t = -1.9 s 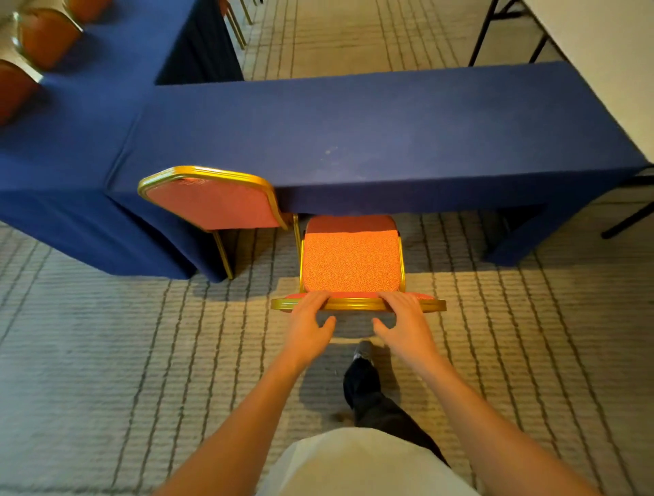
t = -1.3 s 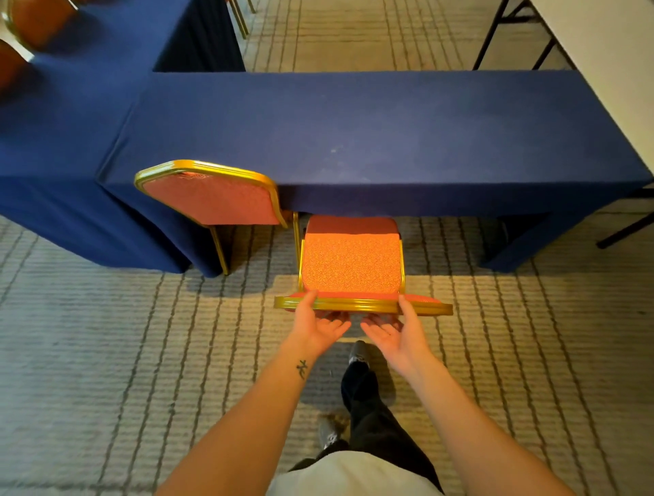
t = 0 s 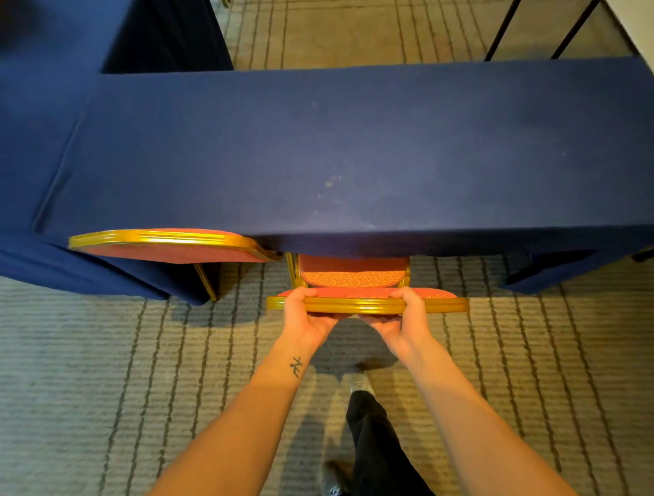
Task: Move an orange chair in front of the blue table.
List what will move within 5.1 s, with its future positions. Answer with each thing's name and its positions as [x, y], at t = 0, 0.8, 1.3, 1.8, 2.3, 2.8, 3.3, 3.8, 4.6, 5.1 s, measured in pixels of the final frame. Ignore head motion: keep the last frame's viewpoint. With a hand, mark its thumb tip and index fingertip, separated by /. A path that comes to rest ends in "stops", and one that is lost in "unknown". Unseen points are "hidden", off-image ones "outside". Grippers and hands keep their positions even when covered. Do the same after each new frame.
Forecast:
orange chair with gold frame: [358, 289] [355, 245] [354, 246] [374, 241] [374, 241] hidden hidden hidden hidden hidden
left hand: [321, 292]/[330, 284] [323, 225]/[334, 218] [305, 228]/[325, 242] [165, 263]/[202, 261] outside outside outside outside outside outside
right hand: [385, 295]/[380, 284] [379, 222]/[374, 221] [385, 217]/[364, 232] [291, 232]/[279, 240] outside outside outside outside outside outside

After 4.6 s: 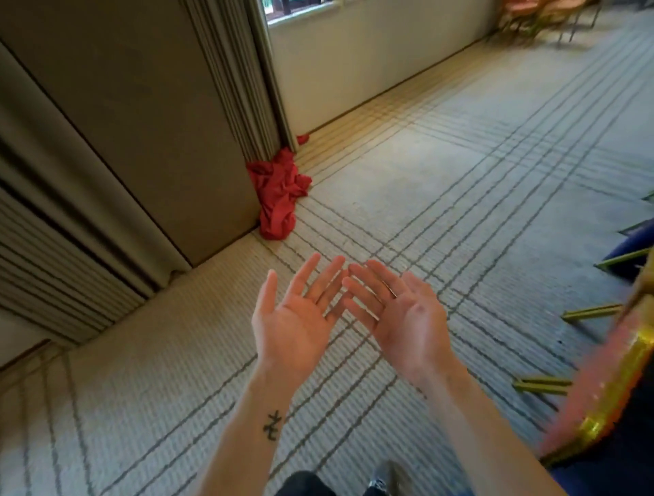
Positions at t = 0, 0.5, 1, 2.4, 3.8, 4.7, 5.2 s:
left hand: [282, 268]/[325, 258] [358, 143]/[386, 146] [418, 74]/[446, 76] outside outside outside outside
right hand: [402, 273]/[368, 267] [428, 148]/[409, 151] [476, 82]/[460, 87] outside outside outside outside

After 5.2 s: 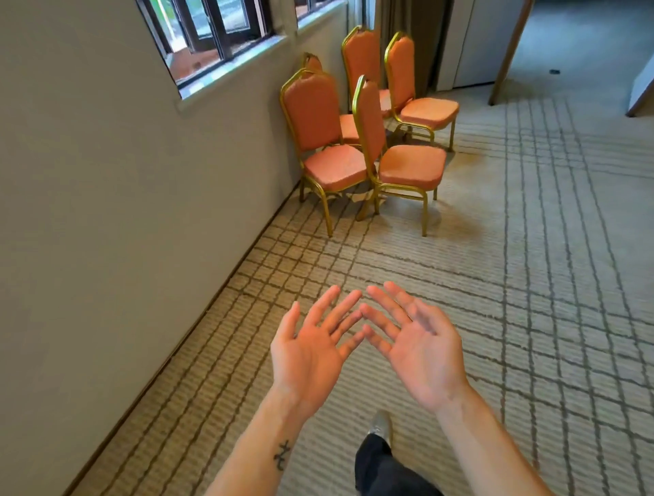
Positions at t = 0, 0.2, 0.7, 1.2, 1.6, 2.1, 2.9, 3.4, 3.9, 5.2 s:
orange chair with gold frame: [396, 161] [396, 161] [396, 161] [396, 161] [396, 161] [396, 161] [396, 161] [396, 161] [396, 161] [443, 154]
left hand: [302, 303]/[337, 294] [304, 221]/[332, 218] [290, 145]/[310, 145] [275, 91]/[292, 95] [285, 71]/[299, 74] [309, 61]/[321, 65] [349, 54]/[359, 60] [346, 66]/[354, 71] [351, 66]/[359, 74] [451, 38]/[461, 46]
right hand: [413, 302]/[384, 289] [389, 221]/[367, 217] [344, 137]/[331, 142] [323, 86]/[315, 90] [327, 66]/[321, 70] [342, 54]/[338, 60] [378, 59]/[372, 62] [374, 66]/[368, 68] [372, 73]/[368, 77] [470, 46]/[467, 48]

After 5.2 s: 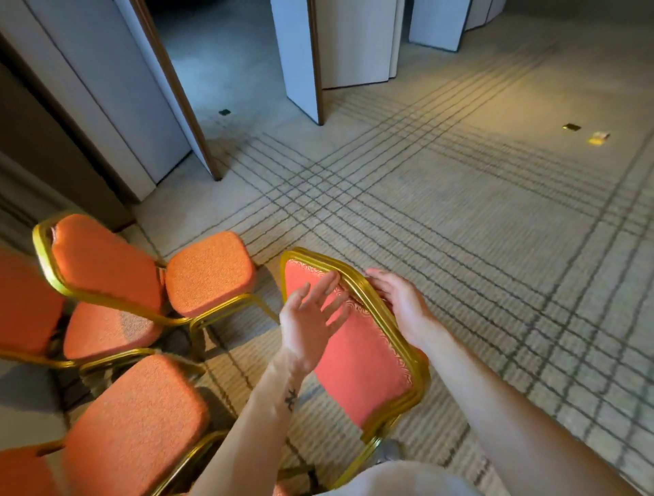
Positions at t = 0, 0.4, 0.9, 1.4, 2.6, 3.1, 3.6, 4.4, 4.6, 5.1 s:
orange chair with gold frame: [353, 348] [368, 330] [369, 326] [368, 326] [372, 320] [380, 318] [389, 323] [389, 317] [397, 314] [451, 301]
left hand: [315, 284]/[340, 276] [364, 248]/[381, 242] [376, 242]/[385, 234] [384, 245]/[388, 229] [372, 222]/[366, 215] [377, 211]/[367, 211] [391, 218]/[386, 218] [404, 200]/[392, 204] [429, 196]/[414, 198] [508, 181]/[493, 174]
right hand: [374, 274]/[360, 274] [416, 248]/[400, 244] [422, 246]/[409, 239] [421, 245]/[412, 239] [388, 221]/[397, 217] [391, 214]/[402, 212] [414, 221]/[427, 219] [426, 209]/[439, 213] [449, 201]/[462, 208] [535, 190]/[549, 201]

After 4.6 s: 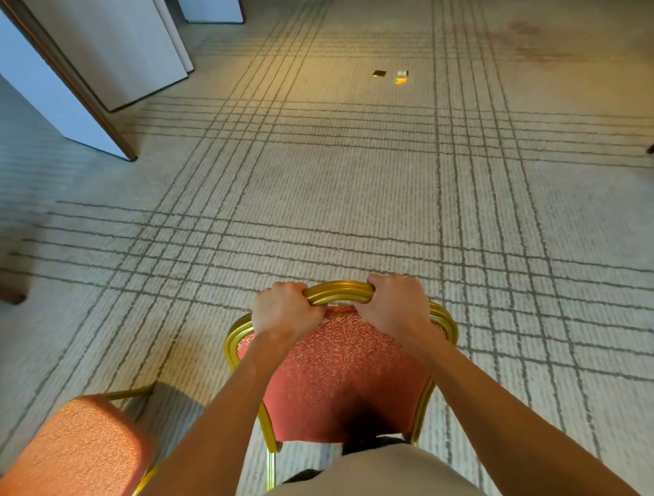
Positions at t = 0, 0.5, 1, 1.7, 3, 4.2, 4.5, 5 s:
orange chair with gold frame: [342, 373] [410, 289] [488, 206] outside outside outside outside outside
left hand: [323, 298]/[305, 304] [403, 237]/[384, 237] [507, 165]/[486, 160] outside outside outside outside outside
right hand: [351, 294]/[371, 296] [441, 243]/[461, 252] [544, 180]/[562, 197] outside outside outside outside outside

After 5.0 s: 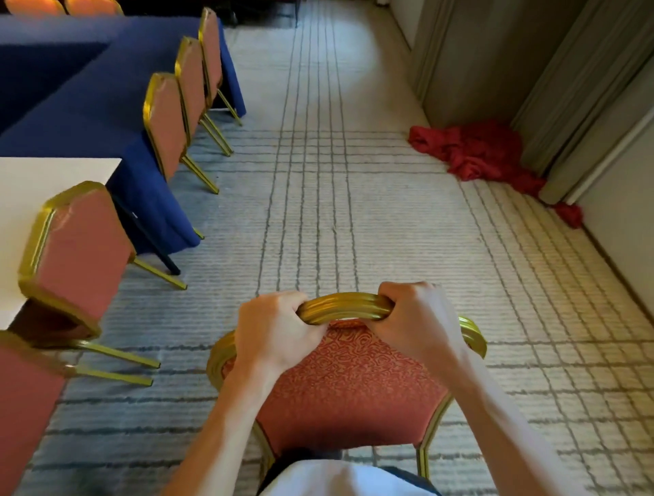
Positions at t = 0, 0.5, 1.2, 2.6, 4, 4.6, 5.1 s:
orange chair with gold frame: [347, 384] [330, 188] [312, 83] outside outside outside outside
left hand: [327, 312]/[296, 326] [321, 153]/[300, 152] [302, 64]/[290, 64] outside outside outside outside
right hand: [361, 310]/[392, 313] [348, 152]/[366, 158] [321, 66]/[331, 64] outside outside outside outside

